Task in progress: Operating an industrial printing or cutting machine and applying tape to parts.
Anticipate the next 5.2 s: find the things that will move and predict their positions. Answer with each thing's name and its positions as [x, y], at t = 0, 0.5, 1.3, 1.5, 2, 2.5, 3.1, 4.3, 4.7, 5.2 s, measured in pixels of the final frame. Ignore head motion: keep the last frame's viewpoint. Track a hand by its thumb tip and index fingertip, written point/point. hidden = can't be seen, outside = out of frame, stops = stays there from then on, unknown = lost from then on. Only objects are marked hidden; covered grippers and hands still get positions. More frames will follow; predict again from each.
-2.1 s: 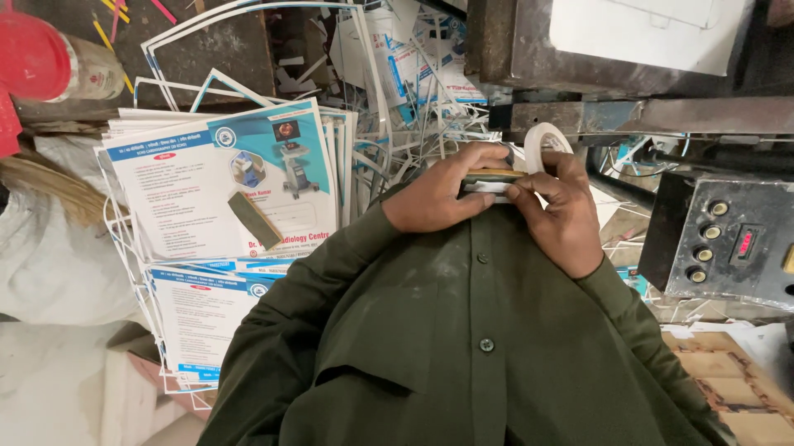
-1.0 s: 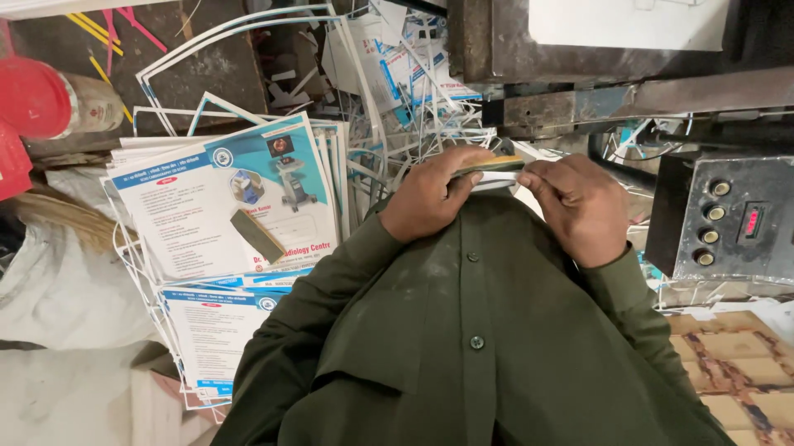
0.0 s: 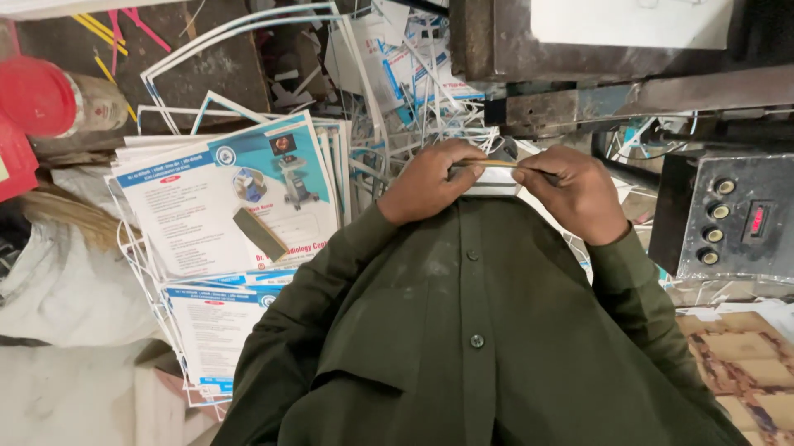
yellow and green block with white tape strips: [490, 173] [491, 180] [475, 164] [482, 166] [527, 142] [565, 82] [600, 57] [601, 72] [617, 79] [594, 84]
white tape roll: hidden hidden [661, 140] outside hidden hidden hidden hidden hidden hidden
left hand: [480, 171]/[482, 158] [499, 182]/[488, 178] [468, 155]/[470, 137] [476, 152]/[486, 135] [520, 126]/[534, 110] [532, 69]/[576, 50] [575, 73]/[594, 37] [577, 79]/[605, 41] [588, 94]/[614, 56] [564, 92]/[593, 63]
right hand: [518, 178]/[521, 172] [511, 182]/[514, 178] [708, 137]/[692, 124] outside outside [738, 52]/[762, 8] [584, 102]/[584, 76] [624, 121]/[630, 111] [620, 124]/[629, 121] [595, 124]/[603, 125]

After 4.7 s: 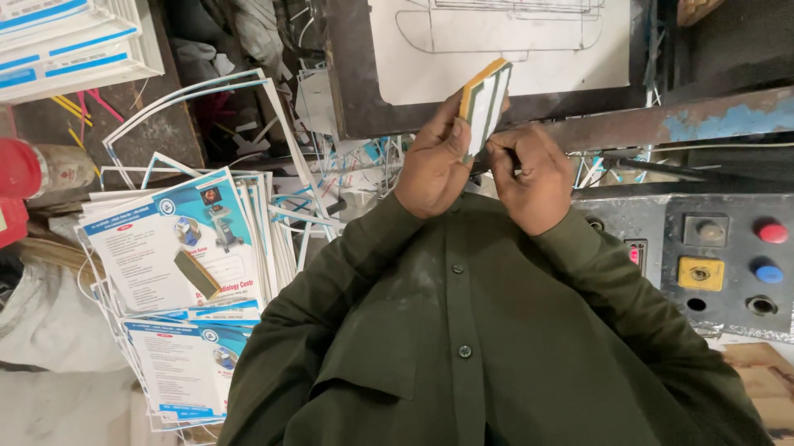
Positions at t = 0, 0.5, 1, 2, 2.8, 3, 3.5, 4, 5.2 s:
yellow and green block with white tape strips: [485, 109] [474, 114] [461, 110] [482, 104] [487, 102] [487, 102] [487, 102] [489, 110] [495, 117]
left hand: [459, 123]/[483, 90] [445, 123]/[475, 97] [434, 109]/[472, 92] [460, 109]/[480, 81] [465, 101]/[491, 76] [465, 102]/[491, 78] [491, 99]/[497, 90] [502, 113]/[502, 97] [503, 140]/[504, 99]
right hand: [497, 145]/[499, 142] [488, 147]/[491, 148] [556, 120]/[562, 127] [502, 136]/[504, 125] [510, 135]/[512, 128] [513, 134]/[516, 124] [503, 143]/[504, 129] [529, 81]/[527, 66] [526, 93]/[531, 95]

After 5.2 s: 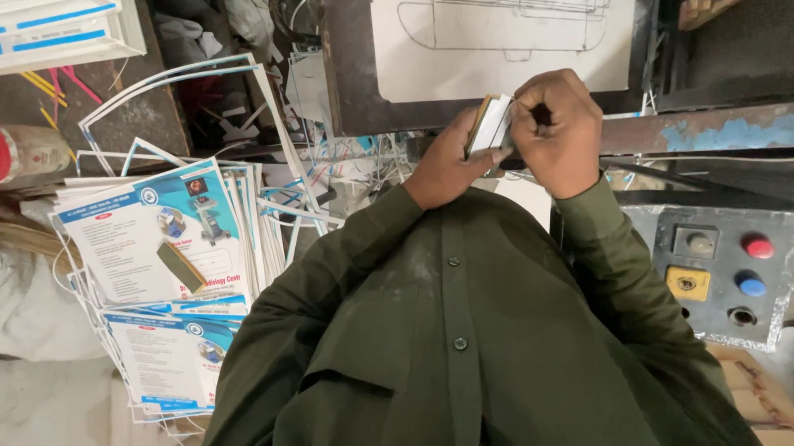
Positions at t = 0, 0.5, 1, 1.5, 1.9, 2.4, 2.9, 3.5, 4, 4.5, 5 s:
yellow and green block with white tape strips: [490, 128] [483, 144] [468, 136] [417, 118] [364, 72] [353, 12] [337, 51] [372, 83] [397, 154] [426, 161] [435, 164]
left hand: [498, 152]/[500, 110] [481, 179]/[493, 115] [468, 167]/[465, 99] [411, 135]/[403, 116] [334, 136]/[333, 132] [285, 146]/[290, 147] [256, 120]/[261, 117] [277, 102]/[284, 97] [358, 145]/[395, 101] [415, 182]/[435, 123] [419, 171]/[449, 130]
right hand: [523, 109]/[528, 112] [506, 108]/[533, 91] [492, 116]/[467, 90] [430, 100]/[417, 77] [352, 64]/[372, 46] outside [329, 24]/outside [372, 56]/[380, 51] [417, 125]/[393, 125] [434, 162]/[422, 148] [448, 185]/[430, 151]

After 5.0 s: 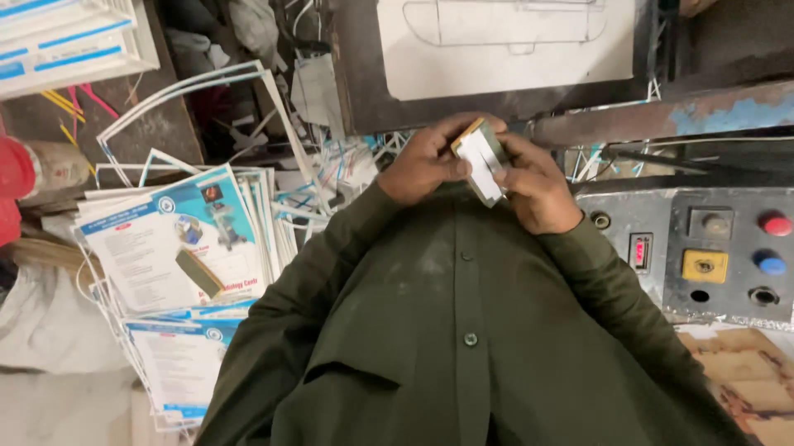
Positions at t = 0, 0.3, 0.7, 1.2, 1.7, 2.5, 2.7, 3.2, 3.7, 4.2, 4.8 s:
yellow and green block with white tape strips: [481, 162] [478, 169] [474, 164] [482, 175] [467, 166] [468, 169] [475, 155] [473, 143] stops
left hand: [468, 170]/[494, 126] [463, 173]/[487, 127] [457, 173]/[480, 128] [484, 189]/[502, 133] [457, 164]/[478, 117] [440, 168]/[473, 125] [454, 178]/[482, 118] [463, 172]/[487, 117] [467, 178]/[481, 122] [470, 176]/[481, 128] [460, 162]/[478, 129]
right hand: [496, 184]/[475, 149] [483, 184]/[469, 159] [476, 194]/[466, 157] [494, 171]/[481, 156] [514, 162]/[486, 146] [508, 206]/[476, 163] [501, 185]/[485, 163] [511, 181]/[508, 172] [500, 174]/[501, 170] [500, 177]/[500, 175] [504, 175]/[502, 179]

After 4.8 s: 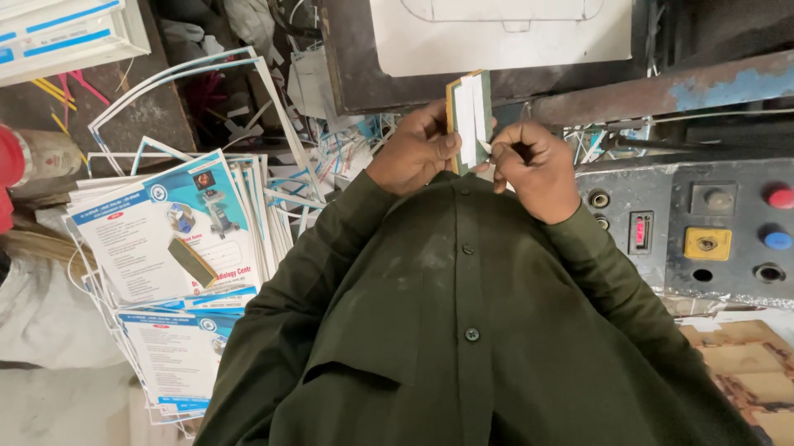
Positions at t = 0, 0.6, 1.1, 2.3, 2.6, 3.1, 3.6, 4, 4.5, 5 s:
yellow and green block with white tape strips: [470, 120] [467, 115] [476, 143] [470, 103] [467, 102] [469, 108] [466, 115] [477, 134] [471, 122] [483, 135]
left hand: [455, 135]/[474, 103] [451, 131]/[472, 105] [445, 117]/[477, 144] [464, 144]/[482, 94] [460, 140]/[475, 109] [455, 138]/[472, 107] [449, 139]/[471, 128] [461, 152]/[483, 134] [454, 147]/[482, 122] [477, 168]/[489, 112]
right hand: [500, 149]/[498, 153] [499, 175]/[479, 160] [504, 134]/[499, 106] [500, 153]/[498, 145] [497, 154]/[491, 145] [488, 157]/[489, 149] [501, 145]/[498, 151] [571, 111]/[573, 111] [526, 170]/[520, 167] [509, 126]/[509, 123]

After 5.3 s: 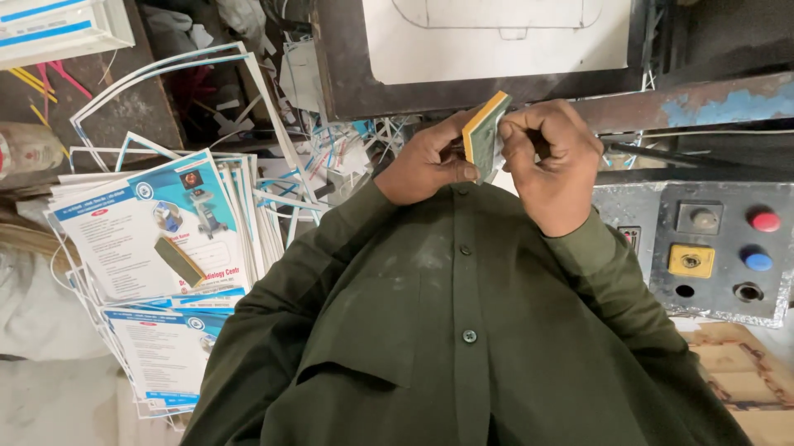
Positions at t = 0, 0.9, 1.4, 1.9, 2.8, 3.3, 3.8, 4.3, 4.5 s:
yellow and green block with white tape strips: [485, 136] [487, 136] [490, 140] [480, 121] [472, 115] stops
left hand: [478, 177]/[490, 108] [484, 178]/[494, 141] [483, 177]/[494, 120] [474, 149]/[484, 107] [469, 152]/[477, 100] [472, 152]/[473, 95] [473, 152]/[475, 96] [466, 141]/[473, 98] [466, 143]/[473, 99]
right hand: [511, 126]/[512, 127] [512, 124]/[515, 125] [518, 127]/[517, 128] [518, 140]/[518, 137] [500, 155]/[501, 152] [497, 154]/[499, 151] [495, 160]/[496, 151] [505, 158]/[506, 148] [502, 156]/[504, 148]

